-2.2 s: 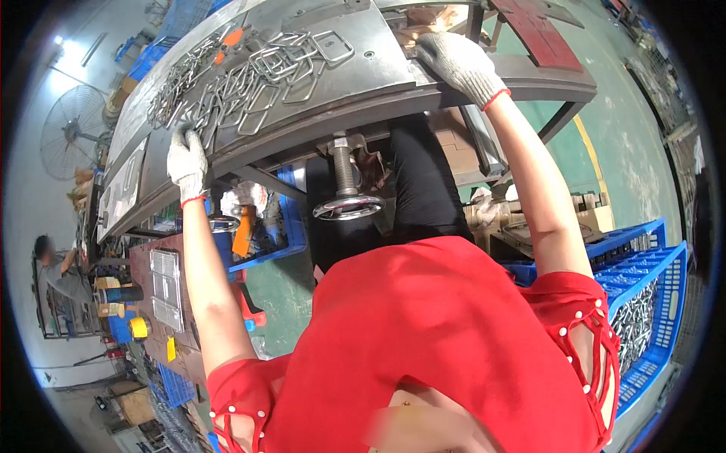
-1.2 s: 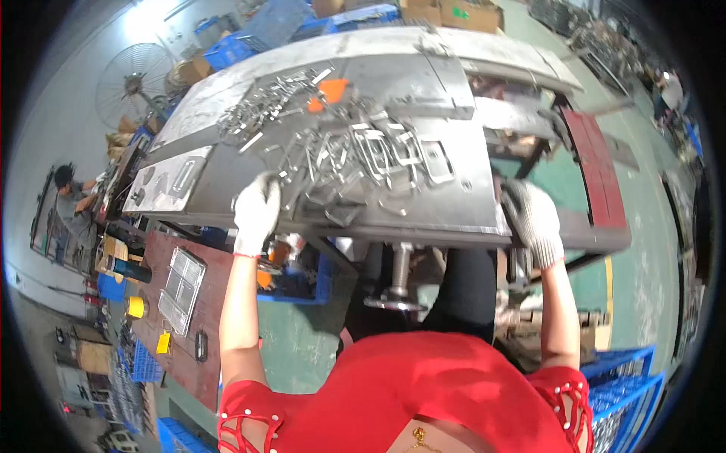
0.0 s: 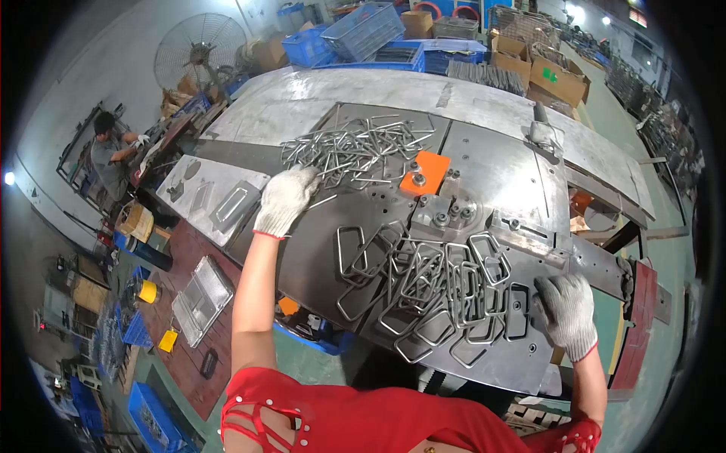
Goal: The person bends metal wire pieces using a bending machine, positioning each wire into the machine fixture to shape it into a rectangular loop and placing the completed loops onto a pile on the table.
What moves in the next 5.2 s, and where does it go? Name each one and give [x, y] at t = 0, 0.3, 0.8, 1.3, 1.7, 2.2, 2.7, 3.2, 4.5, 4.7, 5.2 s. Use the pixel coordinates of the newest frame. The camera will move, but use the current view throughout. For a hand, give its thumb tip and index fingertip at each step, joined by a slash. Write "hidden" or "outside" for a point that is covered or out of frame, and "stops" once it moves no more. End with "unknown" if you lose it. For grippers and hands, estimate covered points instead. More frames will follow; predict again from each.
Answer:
bent steel wire piece: hidden hidden hidden hidden [327, 169] [442, 157] [448, 174] [446, 175] stops
left hand: [316, 181]/[312, 174] [318, 167]/[313, 159] [329, 185]/[314, 185] [338, 187]/[326, 183] [335, 163]/[323, 158] [433, 177]/[431, 182] [383, 146]/[389, 148] [393, 152]/[399, 159] [435, 174]/[451, 151] stops
right hand: [539, 302]/[541, 283] [514, 257]/[515, 237] [493, 256]/[491, 241] [494, 255]/[491, 242] [495, 254]/[490, 243] [478, 161]/[473, 146] [464, 143]/[462, 144] [460, 160]/[456, 155] [481, 183]/[468, 170] stops

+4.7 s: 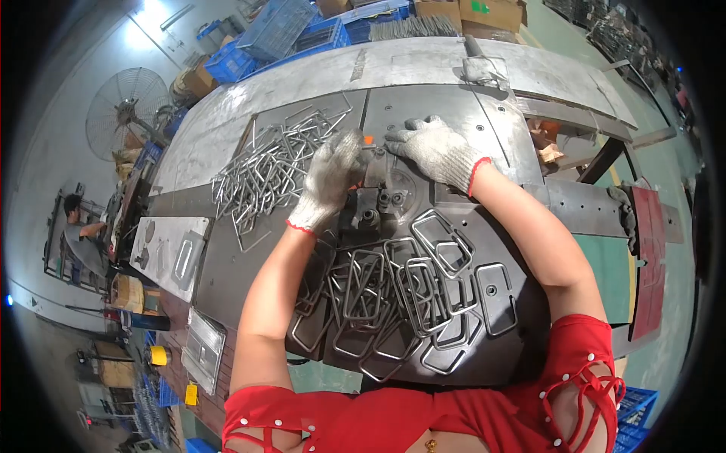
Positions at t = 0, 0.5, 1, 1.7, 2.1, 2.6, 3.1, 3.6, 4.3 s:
left hand: [353, 169]/[360, 136] [353, 164]/[357, 134] [360, 159]/[362, 143] [357, 169]/[361, 134] [352, 164]/[363, 132] [361, 168]/[360, 136] [369, 172]/[365, 139] [362, 154]/[365, 142] [230, 217]/[220, 210]
right hand: [409, 153]/[393, 144] [408, 149]/[387, 143] [410, 150]/[389, 144] [412, 149]/[388, 142] [412, 149]/[390, 142] [415, 151]/[395, 141] [415, 151]/[393, 141] [413, 149]/[391, 141] [366, 144]/[379, 142]

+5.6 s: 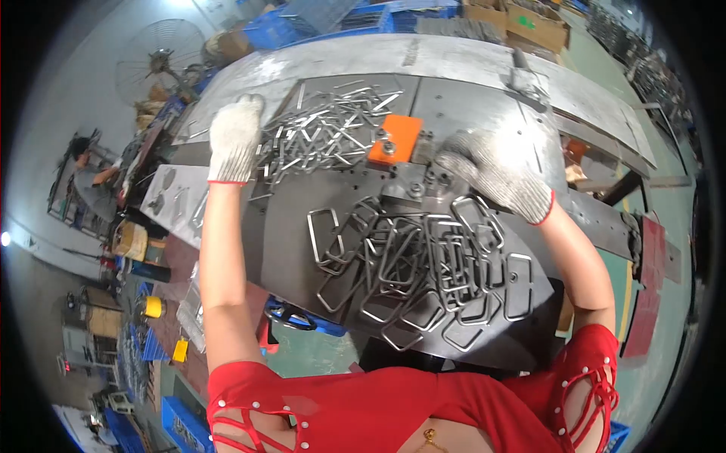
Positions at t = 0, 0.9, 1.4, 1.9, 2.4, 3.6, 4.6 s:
bent steel wire piece: [216, 128] [415, 137] [415, 142] [408, 145] [417, 143] [420, 144] [427, 142]
left hand: [251, 109]/[253, 105] [358, 105]/[370, 106] [368, 100]/[379, 102] [410, 116]/[416, 100] [416, 129]/[424, 117] [419, 138]/[432, 121] [421, 117]/[429, 117]
right hand: [441, 161]/[440, 153] [431, 121]/[432, 122] [458, 135]/[441, 119] [452, 142]/[442, 131] [455, 141]/[442, 129] [453, 141]/[439, 128] [460, 146]/[442, 129]

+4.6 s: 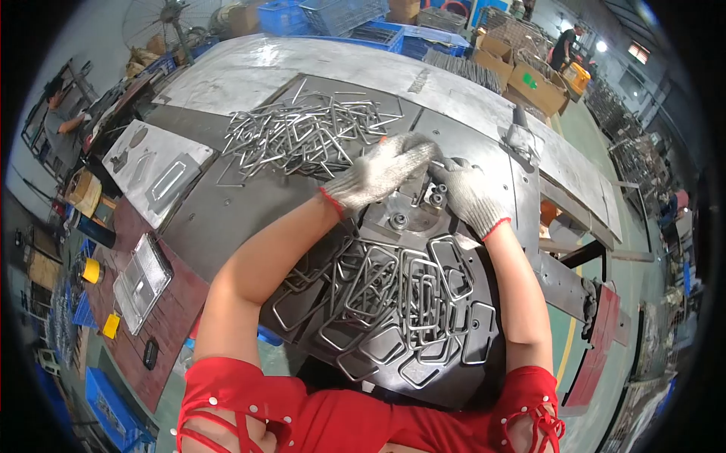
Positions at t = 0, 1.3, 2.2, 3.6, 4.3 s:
bent steel wire piece: hidden hidden hidden [320, 167] [345, 139]
left hand: [429, 151]/[434, 153] [435, 151]/[437, 159] [342, 160]/[346, 139] [315, 159]/[310, 109] [321, 113]/[330, 125]
right hand: [450, 188]/[437, 166] [447, 187]/[435, 165] [427, 159]/[430, 156] [369, 166]/[376, 162] [385, 145]/[380, 144]

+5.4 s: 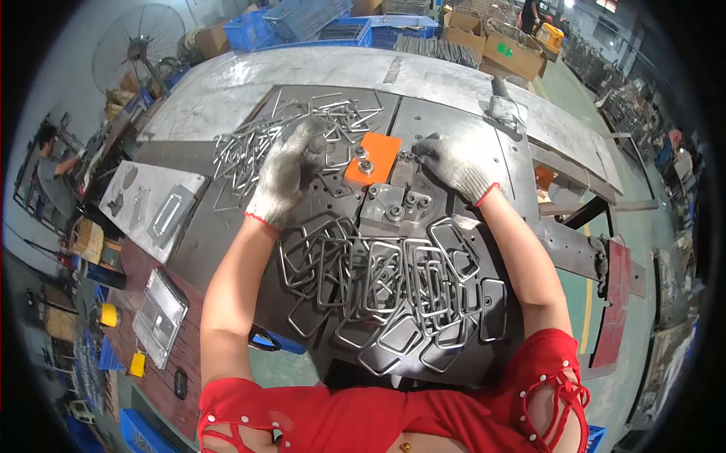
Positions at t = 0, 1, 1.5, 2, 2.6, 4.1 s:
bent steel wire piece: [402, 165] [398, 164] [399, 165] [400, 165] [399, 165] [422, 163]
left hand: [308, 125]/[321, 123] [398, 154]/[411, 141] [409, 135]/[416, 137] [408, 135]/[414, 137] [407, 137]/[413, 141] [409, 136]/[415, 134]

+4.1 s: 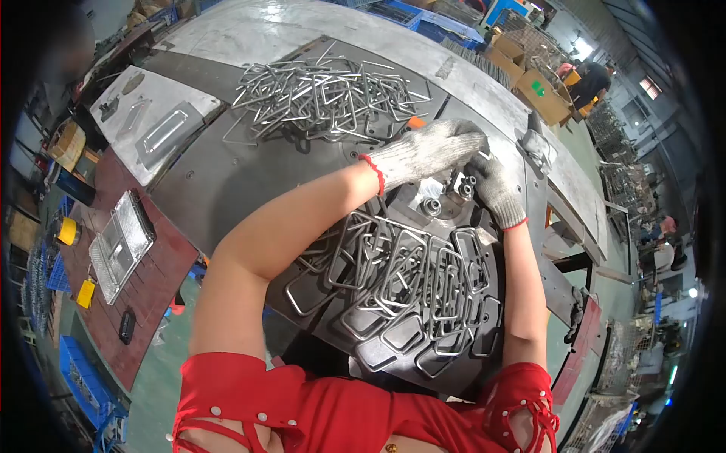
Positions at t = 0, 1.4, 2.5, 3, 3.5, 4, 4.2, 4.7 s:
bent steel wire piece: [467, 168] [452, 161] [455, 139] [370, 147] [158, 138] [243, 133] stops
left hand: [483, 140]/[477, 139] [472, 132]/[469, 141] [294, 180]/[295, 151] [303, 212]/[325, 186] [132, 183]/[147, 171] [160, 141]/[157, 140] [160, 145]/[156, 143] [161, 163]/[152, 147]
right hand: [473, 170]/[461, 157] [472, 165]/[463, 152] [469, 99]/[480, 127] [331, 111]/[355, 108] [503, 261]/[499, 249] [543, 329]/[535, 324] [532, 328]/[525, 325] [528, 328]/[522, 324]

